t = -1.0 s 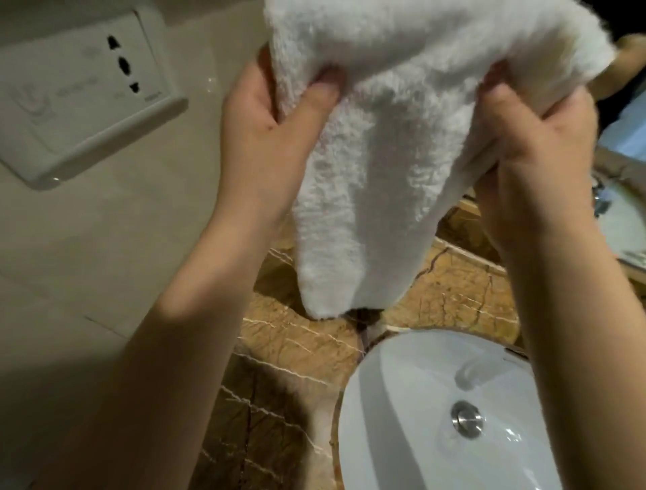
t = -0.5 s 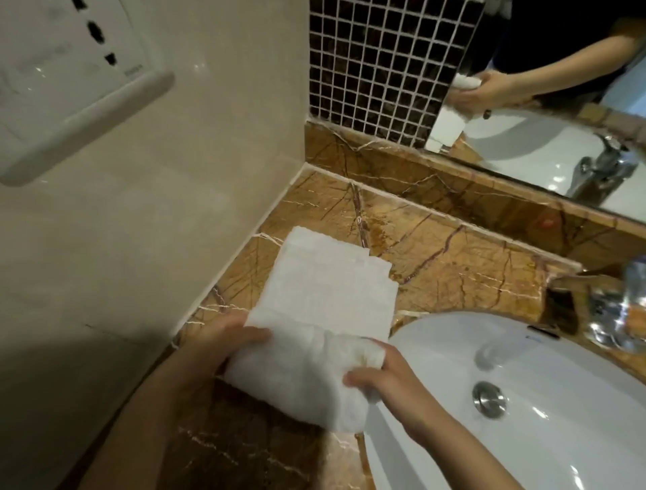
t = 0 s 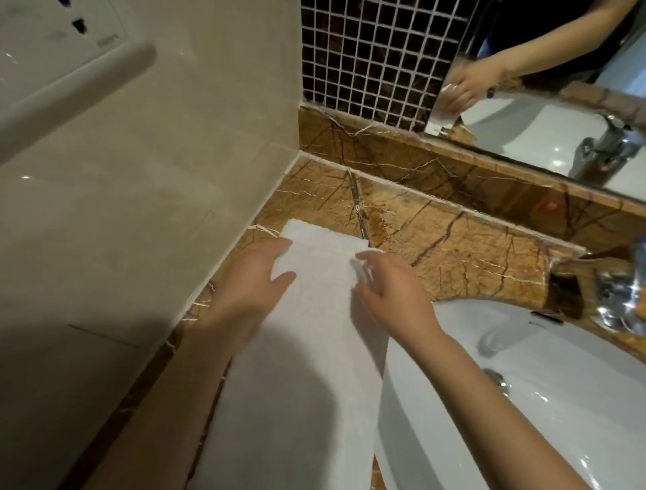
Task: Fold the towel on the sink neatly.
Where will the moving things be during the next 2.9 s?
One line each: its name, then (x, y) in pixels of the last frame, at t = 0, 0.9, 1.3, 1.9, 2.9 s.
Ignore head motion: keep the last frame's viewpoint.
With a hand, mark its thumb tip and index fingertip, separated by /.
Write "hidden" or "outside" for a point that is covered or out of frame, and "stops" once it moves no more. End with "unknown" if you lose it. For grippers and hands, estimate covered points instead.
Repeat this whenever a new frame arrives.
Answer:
white towel: (303, 354) (307, 348) (311, 325) (316, 294) (324, 278)
left hand: (292, 271)/(289, 242) (293, 284)/(301, 285) (259, 472)/(274, 413) (296, 245)/(305, 230) (314, 215)/(310, 194)
right hand: (357, 282)/(355, 255) (297, 456)/(295, 474) (289, 405)/(273, 395) (342, 244)/(338, 243) (346, 231)/(359, 212)

